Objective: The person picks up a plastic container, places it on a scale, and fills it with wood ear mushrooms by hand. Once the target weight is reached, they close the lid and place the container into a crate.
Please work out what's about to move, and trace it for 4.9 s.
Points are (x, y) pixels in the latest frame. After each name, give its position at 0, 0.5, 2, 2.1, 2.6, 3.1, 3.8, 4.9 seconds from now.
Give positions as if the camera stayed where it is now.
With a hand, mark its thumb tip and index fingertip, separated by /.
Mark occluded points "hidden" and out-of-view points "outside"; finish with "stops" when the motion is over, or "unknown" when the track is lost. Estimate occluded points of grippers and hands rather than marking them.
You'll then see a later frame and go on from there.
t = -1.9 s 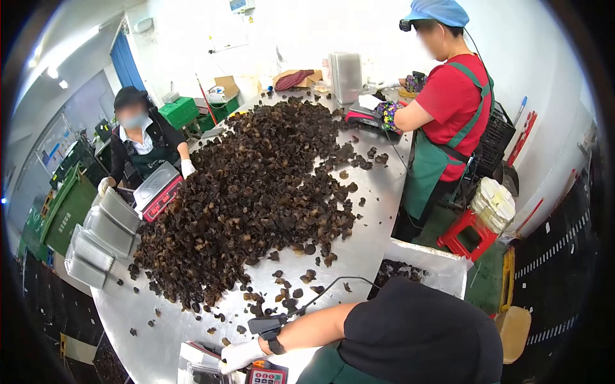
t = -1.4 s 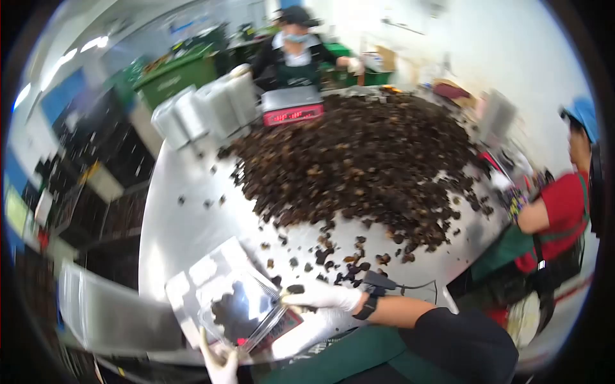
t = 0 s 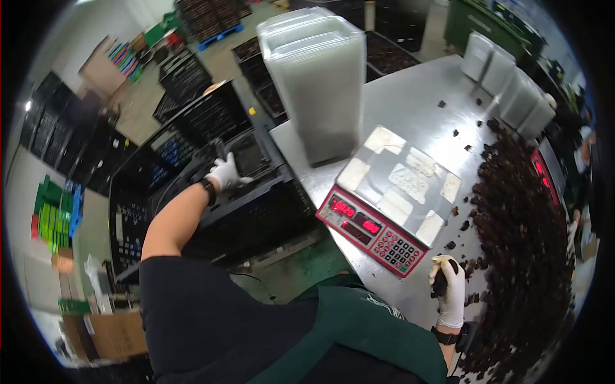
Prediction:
handful of wood ear mushrooms: (441, 280) (420, 291) (381, 169) (378, 177) (400, 188) stops
left hand: (249, 181)/(224, 152) (307, 47)/(311, 31) (392, 224)/(399, 217) (390, 224)/(398, 216) (410, 220)/(421, 216) (411, 221)/(422, 215) stops
right hand: (444, 260)/(435, 262) (438, 280)/(429, 279) (409, 203)/(415, 195) (407, 203)/(417, 193) (465, 267)/(465, 263) (442, 232)/(444, 232) (490, 221)/(501, 213) (478, 248)/(479, 246)

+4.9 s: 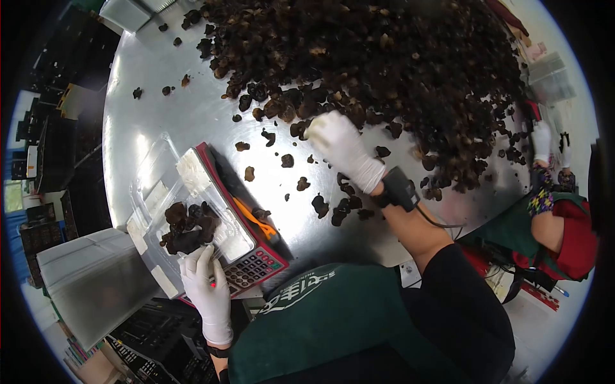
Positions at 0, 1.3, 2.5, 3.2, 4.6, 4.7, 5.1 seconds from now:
clear plastic clamshell container: (183, 206) (182, 208) (169, 201) (184, 210) stops
handful of wood ear mushrooms: hidden hidden hidden hidden (344, 94) (337, 106) (311, 100)
left hand: (214, 262)/(211, 248) (216, 263)/(210, 247) (184, 258)/(152, 241) (191, 252)/(163, 232) (191, 254)/(167, 234) stops
right hand: (313, 136)/(312, 133) (332, 85)/(330, 75) (194, 248)/(183, 233) (385, 130)/(386, 124) (340, 104)/(332, 92) (336, 116)/(324, 102) (307, 108)/(304, 100)

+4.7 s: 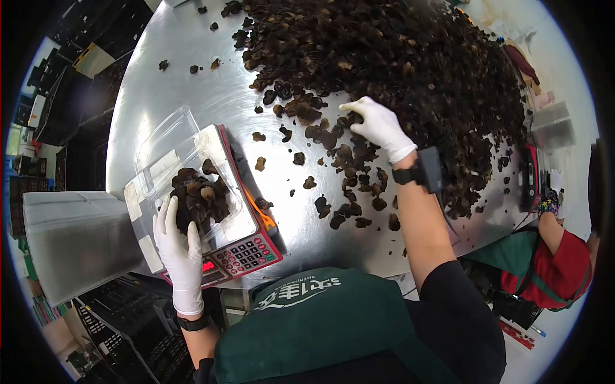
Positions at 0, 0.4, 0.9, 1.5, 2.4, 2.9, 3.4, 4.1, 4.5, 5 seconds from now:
clear plastic clamshell container: (189, 180) (191, 178) (189, 181) (181, 183) (185, 187) (185, 187) (185, 187) (185, 187) (185, 187) (182, 165)
handful of wood ear mushrooms: (356, 117) (334, 106) (332, 95) (179, 214) hidden hidden hidden hidden hidden hidden
left hand: (188, 225)/(173, 199) (189, 226)/(174, 200) (188, 227)/(175, 200) (187, 234)/(152, 200) (108, 208)/(92, 189) (119, 178)/(108, 160) (129, 180)/(119, 161) (117, 198)/(107, 181) (122, 204)/(109, 187) (140, 167)/(127, 156)
right hand: (353, 125)/(344, 111) (329, 113)/(327, 105) (316, 103)/(317, 94) (194, 217)/(163, 192) (191, 171)/(172, 161) (366, 121)/(358, 107) (317, 131)/(316, 124) (335, 134)/(343, 133) (326, 139)/(335, 140) (170, 223)/(167, 213)

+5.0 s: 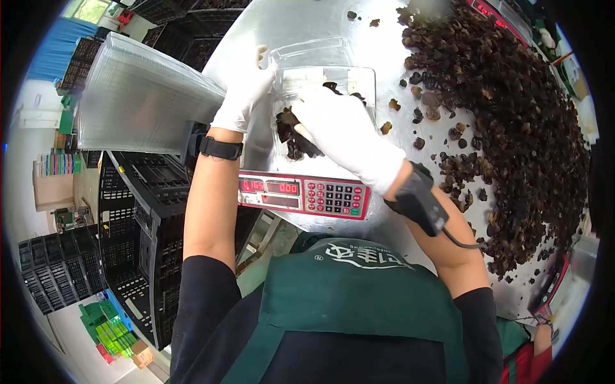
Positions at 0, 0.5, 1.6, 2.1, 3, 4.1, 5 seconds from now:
clear plastic clamshell container: (315, 86) (323, 105) (324, 121) (320, 113) (143, 195) hidden hidden
bunch of mushroom scraps: hidden hidden hidden hidden hidden (462, 217) (450, 188)
left hand: (274, 64)/(261, 47) (274, 60)/(263, 46) (258, 155)/(275, 118) (273, 145)/(264, 114) (123, 270)/(120, 234) (410, 241)/(428, 204) (452, 183)/(451, 158)
right hand: (302, 127)/(304, 116) (358, 105)/(355, 79) (380, 158)/(379, 139) (372, 141)/(372, 115) (298, 214)/(311, 137) (478, 256)/(489, 249) (447, 166)/(444, 158)

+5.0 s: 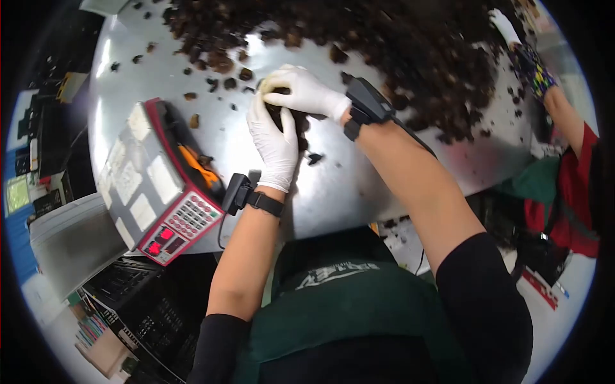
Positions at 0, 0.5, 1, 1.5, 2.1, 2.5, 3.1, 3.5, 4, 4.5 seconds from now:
clear plastic clamshell container: hidden hidden hidden hidden hidden (32, 252) (127, 179) (127, 175) (123, 170) (124, 175)
bunch of mushroom scraps: (286, 117) (435, 205) (446, 230) hidden hidden hidden hidden hidden hidden hidden
left hand: (287, 110)/(262, 90) (419, 199)/(420, 173) (428, 199)/(443, 184) (279, 240)/(278, 222) (45, 257)/(45, 256) (34, 268)/(34, 265) (159, 220)/(151, 211) (142, 229)/(126, 210) (128, 210)/(118, 191) (127, 224)/(117, 207)
right hand: (267, 99)/(265, 94) (424, 180)/(421, 175) (471, 194)/(472, 189) (403, 142)/(401, 135) (397, 143)/(395, 134) (385, 129)/(382, 117) (331, 123)/(330, 120) outside (245, 28)/(246, 4) (258, 71)/(236, 41)

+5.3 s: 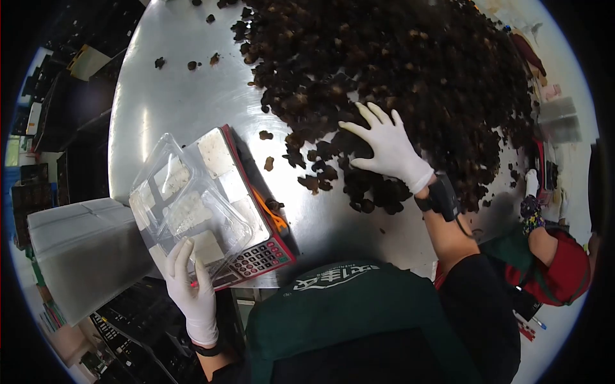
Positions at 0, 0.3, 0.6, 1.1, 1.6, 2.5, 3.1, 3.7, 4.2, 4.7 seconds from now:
handful of wood ear mushrooms: hidden hidden hidden (367, 208) (360, 236) (351, 244) (350, 216) (220, 204) (209, 236) (209, 236)
left hand: (196, 259)/(189, 241) (221, 261)/(215, 240) (230, 265)/(233, 247) (339, 231)/(354, 203) (341, 246)/(348, 237) (331, 249)/(342, 228) (271, 287)/(277, 278) (196, 268)/(162, 252) (284, 276)/(294, 256) (337, 242)/(343, 213)
right hand: (354, 160)/(345, 123) (359, 204)/(354, 169) (395, 209)/(409, 173) (375, 238)/(369, 218) (366, 248)/(376, 219) (349, 260)/(348, 229) (348, 223)/(345, 214) (199, 262)/(177, 238) (351, 213)/(352, 184) (359, 244)/(367, 214)

